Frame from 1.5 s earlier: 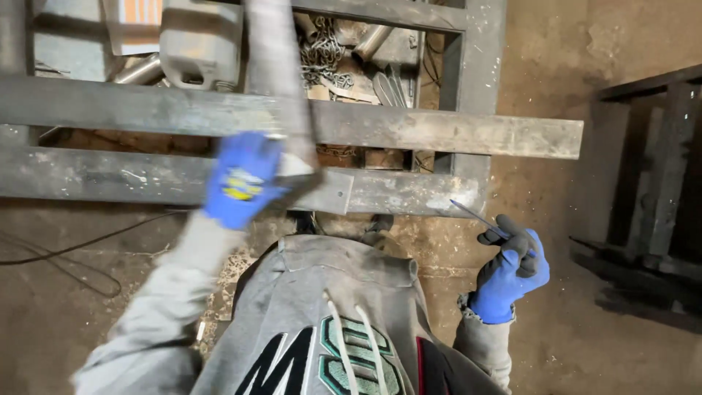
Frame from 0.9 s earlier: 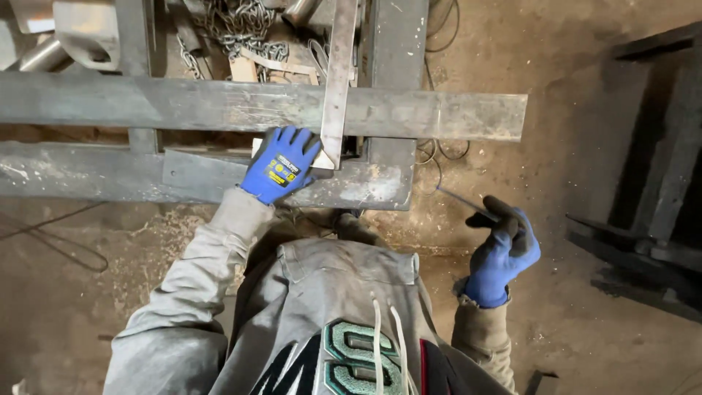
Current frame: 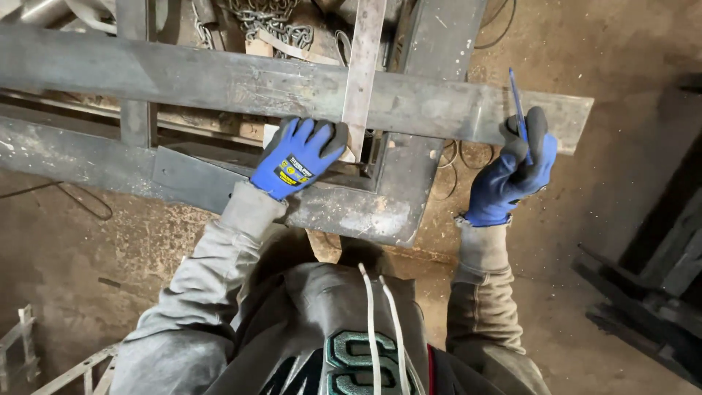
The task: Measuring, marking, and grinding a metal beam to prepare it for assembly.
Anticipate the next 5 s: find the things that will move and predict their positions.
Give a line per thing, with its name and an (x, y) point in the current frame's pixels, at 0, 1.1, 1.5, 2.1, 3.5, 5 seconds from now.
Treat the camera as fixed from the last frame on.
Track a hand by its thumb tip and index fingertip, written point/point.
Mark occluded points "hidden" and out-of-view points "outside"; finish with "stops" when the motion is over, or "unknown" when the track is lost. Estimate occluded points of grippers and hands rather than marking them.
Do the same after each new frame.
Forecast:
steel try square: (359, 88) (373, 75) (385, 78) stops
blue ballpoint pen: (519, 113) (457, 155) (446, 158) (441, 154) (428, 137) (427, 141)
left hand: (325, 151)/(337, 128) (351, 163)/(375, 87) (351, 151)/(386, 86) (362, 158)/(390, 80) (347, 141)/(395, 81) (346, 153)/(380, 104)
right hand: (514, 154)/(537, 115) (476, 199)/(486, 163) (465, 201)/(478, 175) (437, 186)/(450, 160) (413, 167)/(423, 145) (411, 182)/(438, 160)

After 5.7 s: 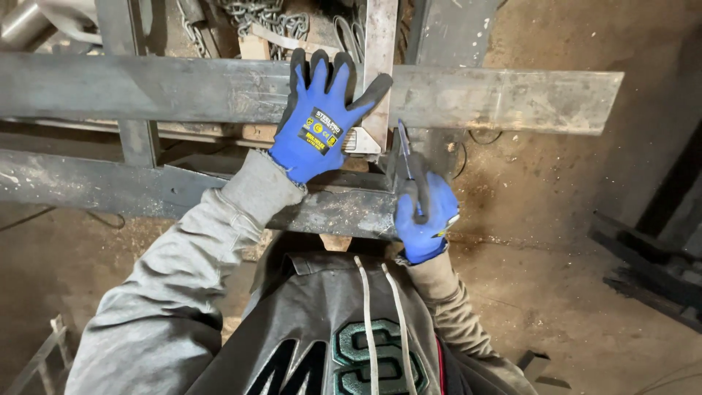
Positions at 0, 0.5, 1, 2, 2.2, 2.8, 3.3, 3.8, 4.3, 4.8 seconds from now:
steel try square: (377, 71) (375, 65) (375, 58) (377, 52) stops
blue ballpoint pen: (408, 162) (400, 157) (399, 148) (398, 124) (398, 113) (395, 154) (399, 153) (394, 130) stops
right hand: (409, 187)/(419, 177) (390, 169)/(403, 155) (392, 162)/(401, 144) (390, 129)/(394, 116) (390, 119)/(393, 102) (384, 167)/(391, 146) (393, 156)/(396, 141) (388, 149)/(386, 130) (387, 131)/(392, 121) (397, 144)/(397, 123)

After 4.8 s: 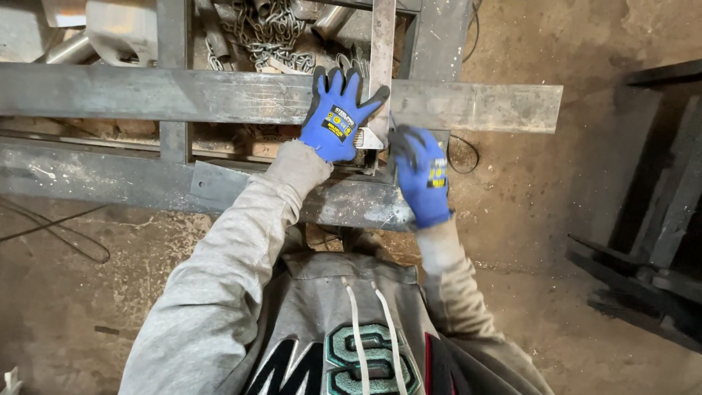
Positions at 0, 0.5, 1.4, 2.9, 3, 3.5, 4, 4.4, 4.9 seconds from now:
blue ballpoint pen: (399, 135) (402, 121) (404, 111) (417, 115) (413, 109) (417, 156) (406, 130) (417, 155) (407, 116)
right hand: (400, 148)/(401, 130) (393, 118)/(405, 104) (398, 114)/(401, 104) (406, 121)/(412, 104) (404, 109)/(407, 91) (404, 152)/(409, 143) (399, 128)/(403, 118) (406, 153)/(414, 143) (399, 122)/(403, 106)

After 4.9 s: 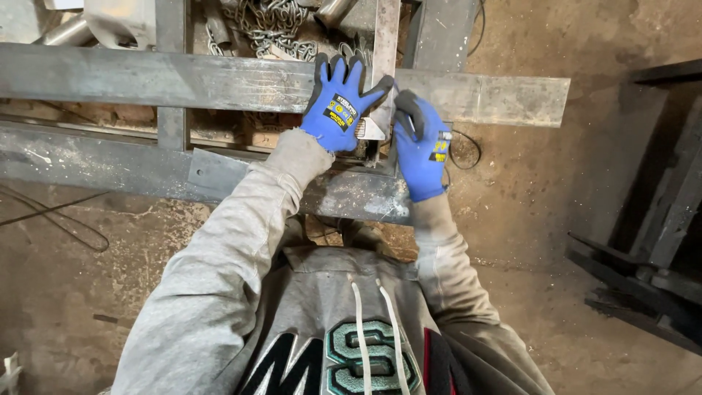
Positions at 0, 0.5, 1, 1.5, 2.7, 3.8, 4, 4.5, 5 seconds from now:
steel try square: (384, 68) (380, 68) (378, 70) (384, 70) (383, 71) (384, 67) (384, 67) (383, 67) (339, 82)
blue ballpoint pen: (406, 110) (405, 117) (402, 149) (429, 97) (421, 79) (418, 67) (421, 62) (463, 58) (450, 212)
left hand: (353, 137)/(383, 86) (354, 146)/(386, 81) (352, 147)/(385, 80) (353, 138)/(390, 84) (355, 151)/(383, 92) (356, 149)/(388, 85) (355, 143)/(388, 84) (361, 145)/(390, 81) (313, 177)/(316, 133)
right hand: (398, 116)/(403, 99) (397, 125)/(406, 110) (393, 152)/(400, 137) (417, 95)/(428, 92) (402, 72)/(408, 80) (405, 72)/(415, 60) (413, 68)/(422, 55) (450, 54)/(449, 48) (437, 215)/(444, 192)

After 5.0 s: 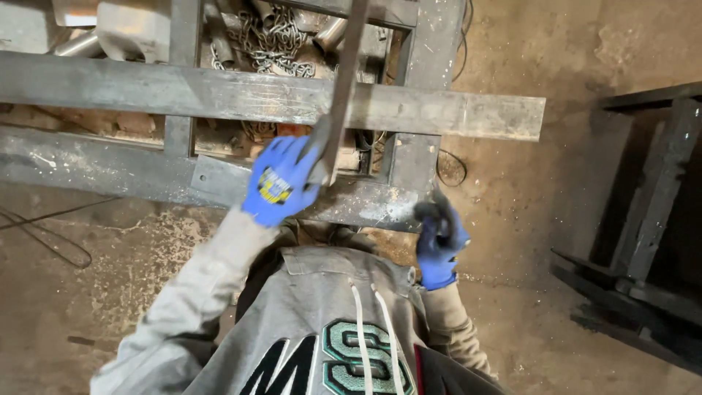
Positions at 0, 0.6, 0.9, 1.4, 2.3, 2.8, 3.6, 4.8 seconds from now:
steel try square: (342, 93) (165, 119) (196, 115) (171, 109) stops
blue ballpoint pen: (442, 217) (261, 147) (232, 97) (206, 107) (310, 102) stops
yellow angle grinder: hidden outside outside outside (311, 212) (508, 251) (516, 249) (514, 225)
long flat steel beam: (274, 98) (274, 98) (274, 98) (274, 98) (274, 98) (274, 98) (308, 124) (326, 137)
left hand: (316, 181)/(320, 138) (160, 197)/(157, 169) (173, 191)/(178, 160) (30, 153)/outside (268, 299)/(247, 229) (402, 285)/(417, 237) (379, 154)/(402, 110) (433, 159)/(439, 105)
right hand: (431, 215)/(437, 194) (234, 194)/(244, 150) (202, 133)/(211, 102) (176, 143)/(194, 96) (329, 224)/(322, 223) (472, 268)/(484, 231) (485, 273)/(502, 248) (480, 248)/(513, 222)

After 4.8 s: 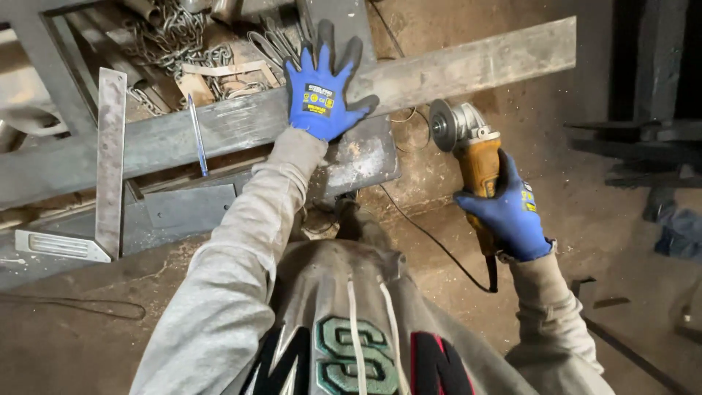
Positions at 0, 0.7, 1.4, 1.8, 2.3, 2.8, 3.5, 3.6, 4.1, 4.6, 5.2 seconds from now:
yellow angle grinder: (478, 167) (469, 165) (468, 152) (467, 156) (465, 161) (466, 161) (464, 161) (464, 160) (463, 161) (465, 158) (466, 151)
right hand: (458, 195)/(489, 148) (448, 193)/(483, 145) (447, 185)/(476, 140) (445, 188)/(475, 141) (447, 189)/(477, 141) (446, 190)/(476, 142) (444, 190)/(475, 143) (444, 190)/(473, 142) (443, 191)/(472, 144) (444, 190)/(479, 145) (446, 182)/(465, 142)

